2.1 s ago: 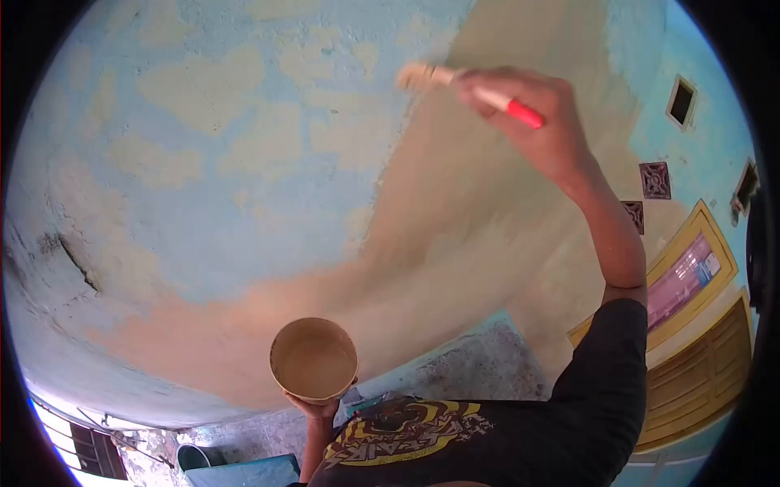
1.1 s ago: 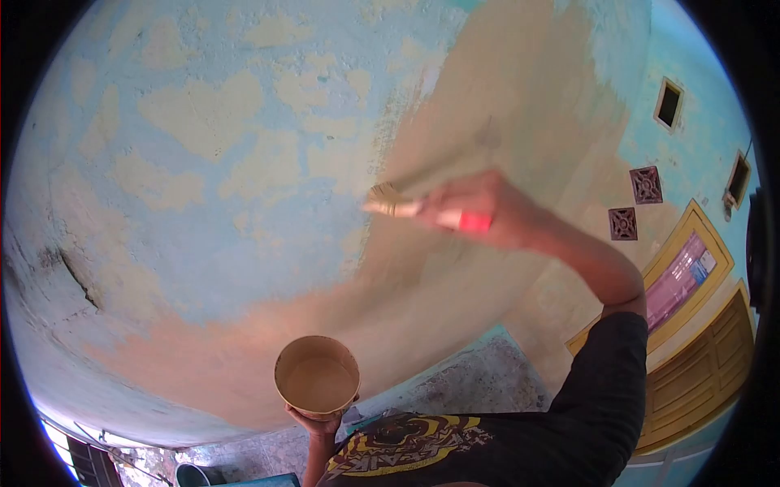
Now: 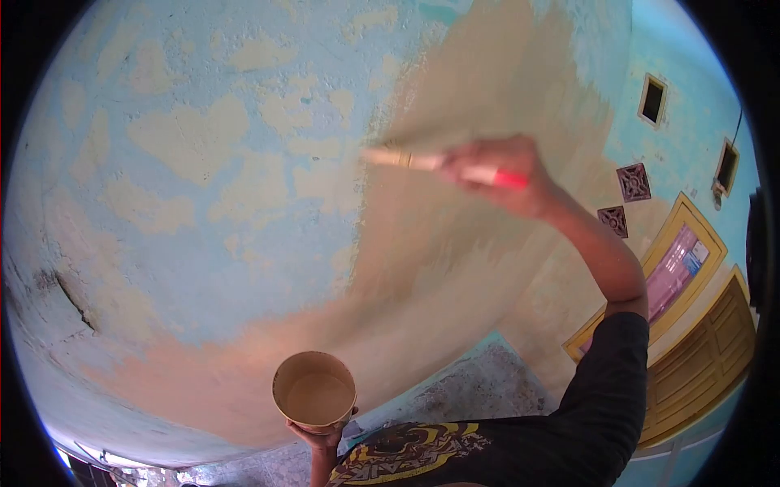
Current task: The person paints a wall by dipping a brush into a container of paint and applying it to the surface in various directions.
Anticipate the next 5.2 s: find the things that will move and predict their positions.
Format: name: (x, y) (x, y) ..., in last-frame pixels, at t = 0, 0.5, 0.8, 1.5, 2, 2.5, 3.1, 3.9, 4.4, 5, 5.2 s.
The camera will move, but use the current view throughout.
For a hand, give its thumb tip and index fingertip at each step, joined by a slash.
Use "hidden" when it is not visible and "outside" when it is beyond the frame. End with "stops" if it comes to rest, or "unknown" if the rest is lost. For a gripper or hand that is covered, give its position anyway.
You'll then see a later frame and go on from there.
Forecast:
paintbrush with red-tipped wooden handle: (441, 164) (447, 146) (476, 82) (485, 36) (499, 41) (478, 47) (503, 67) outside (543, 2) (505, 97) (404, 197)
round paint container: (314, 391) (317, 389) (318, 389) (315, 393) (315, 391) (315, 391) (316, 388) (314, 390) (304, 387) (301, 393) (299, 395)
right hand: (457, 174)/(447, 167) (466, 165)/(454, 156) (493, 95)/(482, 82) (502, 53)/(493, 40) (503, 69)/(495, 56) (494, 63)/(485, 50) (514, 79)/(502, 69) outside (552, 11)/(542, 1) (509, 119)/(501, 103) (415, 226)/(399, 217)

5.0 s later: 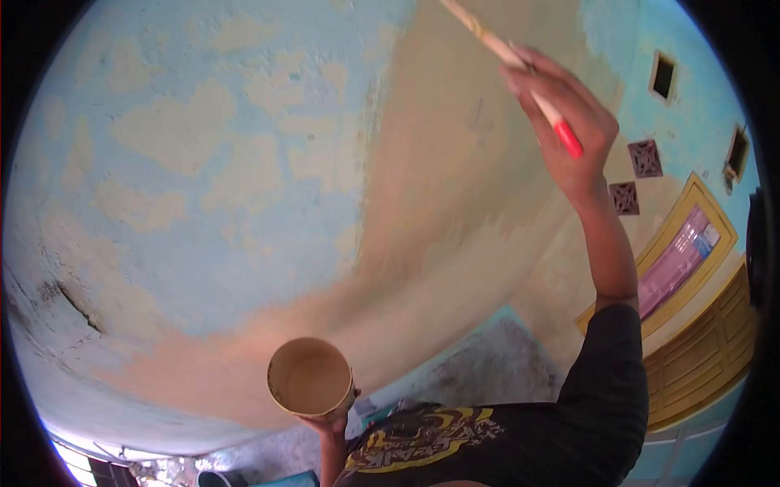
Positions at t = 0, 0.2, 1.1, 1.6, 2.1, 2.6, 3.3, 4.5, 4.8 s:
paintbrush with red-tipped wooden handle: (514, 63) (408, 173) (372, 305) (412, 249) (466, 165) (413, 261) (455, 228) (464, 193) (385, 282)
round paint container: (311, 377) (308, 381) (313, 386) (307, 400) (311, 391) (318, 388) (317, 383) (313, 373) (311, 372)
left hand: (286, 406)/(310, 368) (290, 402)/(311, 365) (294, 405)/(313, 373) (293, 422)/(310, 393) (296, 407)/(317, 377) (299, 403)/(319, 374) (296, 402)/(316, 368) (292, 391)/(322, 356) (294, 392)/(318, 357)
right hand: (520, 87)/(511, 69) (421, 204)/(403, 195) (386, 320)/(366, 317) (424, 268)/(406, 260) (456, 180)/(439, 166) (424, 271)/(410, 266) (462, 242)/(458, 234) (468, 212)/(468, 202) (400, 297)/(388, 294)

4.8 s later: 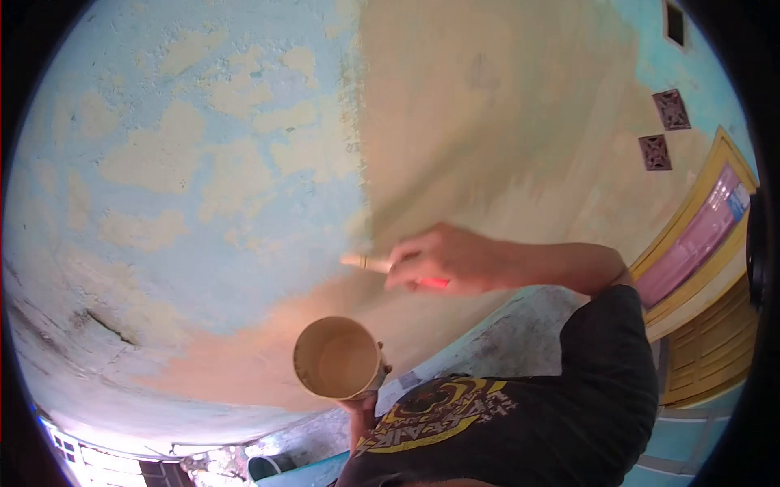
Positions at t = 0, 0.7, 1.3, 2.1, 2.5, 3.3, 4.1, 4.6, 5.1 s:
paintbrush with red-tipped wooden handle: (391, 268) (362, 369) (368, 358) (387, 337) (402, 318) (412, 323) (409, 321) (411, 272) (387, 258)
round paint container: (338, 358) (359, 369) (364, 370) (370, 373) (373, 355) (367, 353) (357, 359) (361, 357) (356, 366)
left hand: (321, 379)/(345, 342) (327, 396)/(347, 367) (335, 400)/(350, 376) (399, 418)/(391, 402) (332, 378)/(348, 354) (330, 383)/(353, 354) (328, 388)/(347, 356) (326, 385)/(350, 355) (327, 398)/(340, 365)
right hand: (408, 283)/(395, 281) (367, 371)/(370, 368) (373, 369)/(373, 359) (390, 339)/(390, 333) (407, 319)/(407, 310) (414, 315)/(412, 313) (410, 316)/(411, 316) (419, 266)/(418, 266) (397, 269)/(397, 266)

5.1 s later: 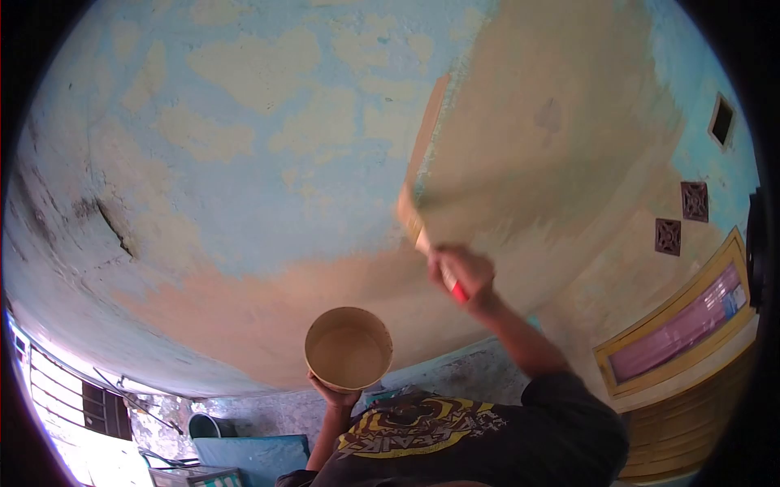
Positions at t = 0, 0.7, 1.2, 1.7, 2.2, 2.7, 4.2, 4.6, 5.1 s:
paintbrush with red-tipped wooden handle: (428, 246) (447, 216) (494, 157) (424, 285) (420, 283) (438, 254) (405, 280) (432, 211) (416, 249)
right hand: (433, 259)/(436, 256) (451, 235)/(448, 220) (491, 176)/(495, 166) (424, 290)/(423, 280) (422, 293)/(423, 286) (439, 267)/(443, 263) (409, 292)/(407, 280) (443, 222)/(436, 215) (425, 260)/(417, 251)

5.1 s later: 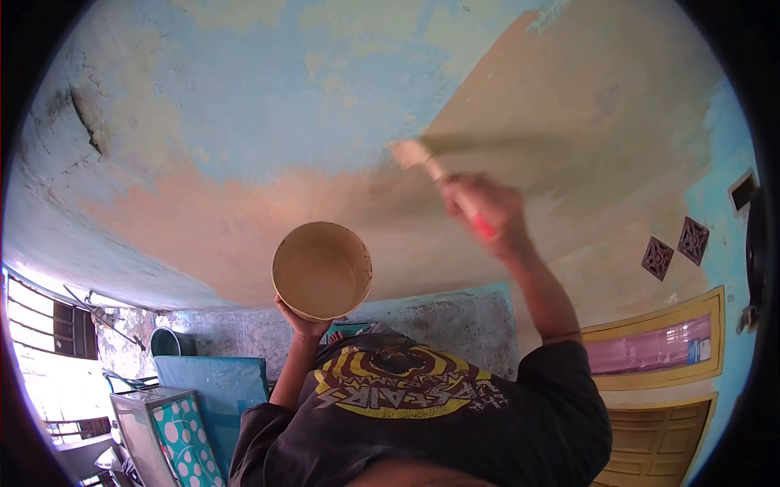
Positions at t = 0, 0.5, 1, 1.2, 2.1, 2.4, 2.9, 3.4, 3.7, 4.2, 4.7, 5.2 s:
paintbrush with red-tipped wooden handle: (444, 184) (429, 193) (431, 185) (472, 153) (431, 201) (410, 214) (398, 233) (426, 210) (565, 78) (518, 109) (480, 188) (487, 170)
left hand: (276, 287)/(304, 262) (279, 290)/(304, 265) (278, 293)/(305, 266) (279, 295)/(305, 269) (275, 292)/(304, 264) (276, 293)/(306, 265) (271, 297)/(299, 269) (272, 292)/(299, 265) (269, 290)/(300, 263) (264, 299)/(293, 268) stops
right hand: (449, 199)/(446, 187) (434, 212)/(424, 204) (439, 202)/(431, 193) (466, 182)/(457, 171) (434, 218)/(424, 212) (421, 227)/(409, 221) (404, 243)/(395, 238) (436, 232)/(425, 225) (563, 90)/(565, 67) (528, 130)/(517, 121) (481, 203)/(479, 203) (495, 184)/(471, 177)

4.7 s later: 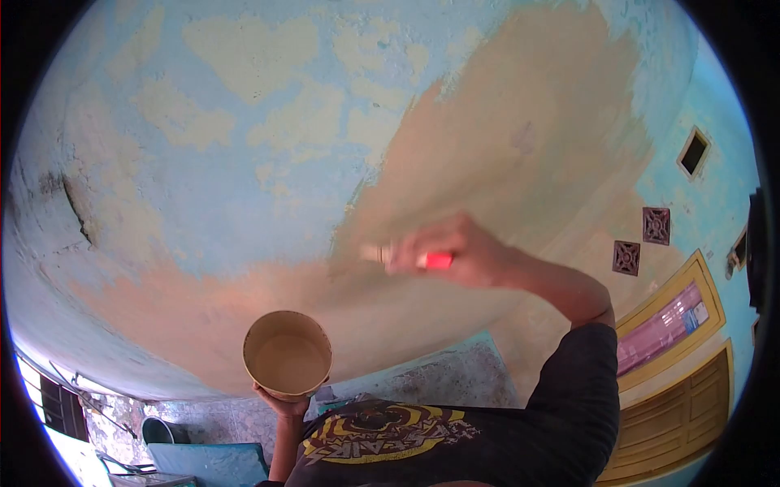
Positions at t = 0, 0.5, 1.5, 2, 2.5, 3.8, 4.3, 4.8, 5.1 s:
paintbrush with red-tipped wooden handle: (407, 257) (414, 239) (502, 158) (583, 141) (465, 294) (378, 343) (330, 368) (353, 328) (365, 330)
round paint container: (288, 354) (285, 357) (283, 360) (307, 358) (326, 362) (334, 356) (322, 370) (300, 374) (306, 362)
left hand: (249, 379)/(275, 351) (249, 382)/(275, 350) (251, 379)/(277, 342) (286, 383)/(307, 337) (321, 376)/(340, 336) (292, 385)/(315, 358) (282, 401)/(303, 375) (264, 407)/(283, 379) (265, 396)/(288, 372)
right hand: (411, 269)/(409, 269) (424, 250)/(400, 249) (502, 170)/(498, 161) (570, 140)/(587, 132) (461, 301)/(465, 294) (377, 351)/(369, 338) (331, 367)/(330, 364) (362, 313)/(361, 317) (380, 312)/(377, 317)

